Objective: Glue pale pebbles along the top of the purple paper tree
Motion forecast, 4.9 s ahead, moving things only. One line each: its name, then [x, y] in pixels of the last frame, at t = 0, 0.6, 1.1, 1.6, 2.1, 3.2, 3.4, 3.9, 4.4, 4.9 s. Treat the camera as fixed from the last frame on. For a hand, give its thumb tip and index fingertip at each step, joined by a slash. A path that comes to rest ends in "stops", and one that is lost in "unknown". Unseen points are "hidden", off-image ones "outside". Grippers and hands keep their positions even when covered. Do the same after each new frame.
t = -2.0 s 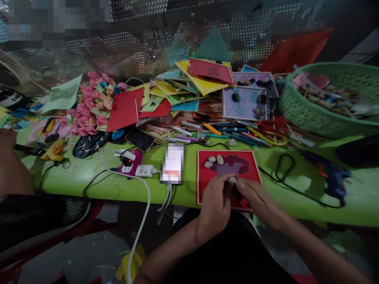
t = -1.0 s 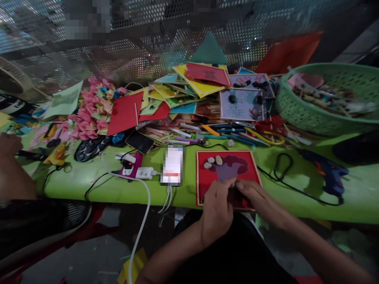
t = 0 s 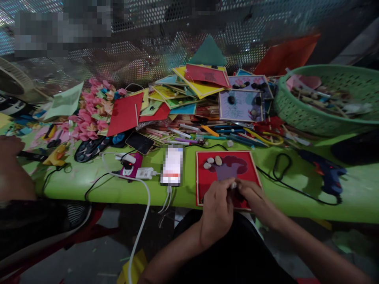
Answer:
pale oval pebble: [234, 185] [233, 183] [228, 181] [229, 182] [226, 180] [213, 178] [220, 182] [227, 179] [224, 159] [223, 157]
left hand: [227, 194]/[234, 180] [226, 195]/[233, 180] [226, 187]/[227, 177] [231, 187]/[229, 179] [231, 181]/[227, 179] [211, 178]/[213, 175] [219, 179]/[222, 179] [218, 179]/[223, 180] [193, 178]/[197, 173] [195, 183]/[200, 176]
right hand: [234, 182]/[240, 195] [232, 183]/[237, 197] [235, 181]/[236, 187] [235, 181]/[243, 192] [238, 179]/[245, 192] unknown

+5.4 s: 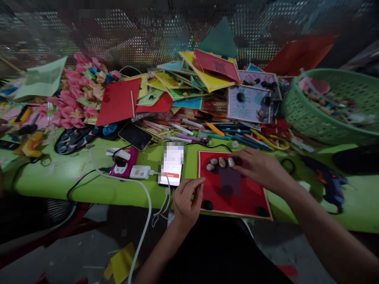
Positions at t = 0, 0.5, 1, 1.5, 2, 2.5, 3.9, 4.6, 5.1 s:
pale greyish pebble: [235, 144] [235, 144] [235, 144] [235, 144] [240, 166] [237, 180] [239, 145] [233, 147] [236, 148]
left hand: [199, 187]/[205, 180] [206, 191]/[214, 182] [201, 195]/[208, 187] [202, 196]/[208, 189] [224, 190]/[226, 177] [241, 184]/[237, 176] [241, 145]/[241, 142] [235, 150]/[236, 145] [238, 151]/[240, 143]
right hand: [235, 164]/[231, 158] [244, 165]/[243, 156] [255, 167]/[252, 162] [237, 147]/[233, 141] [239, 169]/[243, 163] [242, 183]/[243, 176] [239, 147]/[241, 155] [239, 151]/[234, 157] [242, 151]/[238, 158]

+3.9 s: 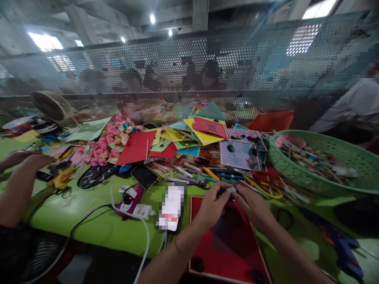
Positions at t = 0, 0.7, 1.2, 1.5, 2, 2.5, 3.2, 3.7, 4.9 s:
right hand: [232, 193]/[236, 201] [232, 197]/[230, 203] [234, 197]/[233, 204] [232, 197]/[233, 205] [235, 195]/[237, 203] [235, 197]/[232, 198] [234, 197]/[234, 203] [239, 193]/[243, 207] [236, 196]/[237, 202]

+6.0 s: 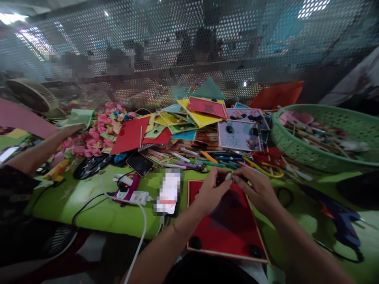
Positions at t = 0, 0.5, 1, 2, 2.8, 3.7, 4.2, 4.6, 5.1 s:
pale greyish pebble: [229, 177] [231, 176] [229, 176] [229, 173] [227, 175] [225, 172] [231, 176] [243, 190] [249, 198]
left hand: [235, 179]/[230, 175] [236, 178]/[232, 175] [231, 177]/[232, 175] [230, 176]/[231, 174] [228, 178]/[230, 174] [228, 171]/[227, 171] [232, 176]/[230, 169] [247, 195]/[242, 187] [251, 203]/[244, 193]
right hand: [234, 178]/[234, 181] [238, 174]/[238, 183] [232, 176]/[236, 186] [234, 174]/[240, 184] [231, 177]/[237, 187] [240, 173]/[238, 181] unknown

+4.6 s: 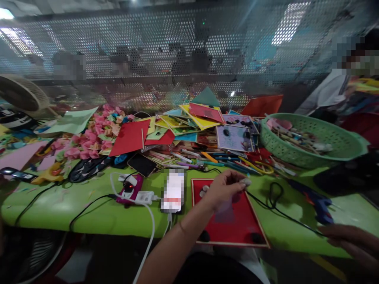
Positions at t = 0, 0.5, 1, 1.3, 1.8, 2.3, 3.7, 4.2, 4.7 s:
pale greyish pebble: [246, 182] [249, 191] [266, 193] [266, 191] [258, 194] [257, 193] [230, 186] stops
left hand: [251, 185]/[244, 180] [252, 194]/[245, 187] [258, 206]/[257, 204] [269, 262]/[270, 246] [263, 254]/[265, 248] [264, 250]/[262, 246] [263, 252]/[262, 241] [264, 252]/[262, 243] [263, 244]/[263, 238]

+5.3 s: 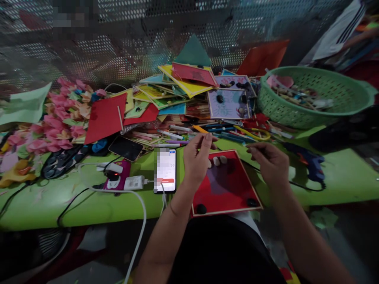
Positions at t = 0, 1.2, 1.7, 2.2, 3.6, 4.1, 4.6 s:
left hand: [210, 133]/[217, 142] [258, 209]/[259, 197] [254, 207]/[257, 200] [254, 203]/[255, 200] [220, 139]/[224, 157] [221, 142]/[227, 156] [221, 138]/[225, 148]
right hand: [250, 149]/[249, 148] [268, 142]/[257, 151] [278, 155]/[266, 163] [303, 159]/[288, 168] unknown

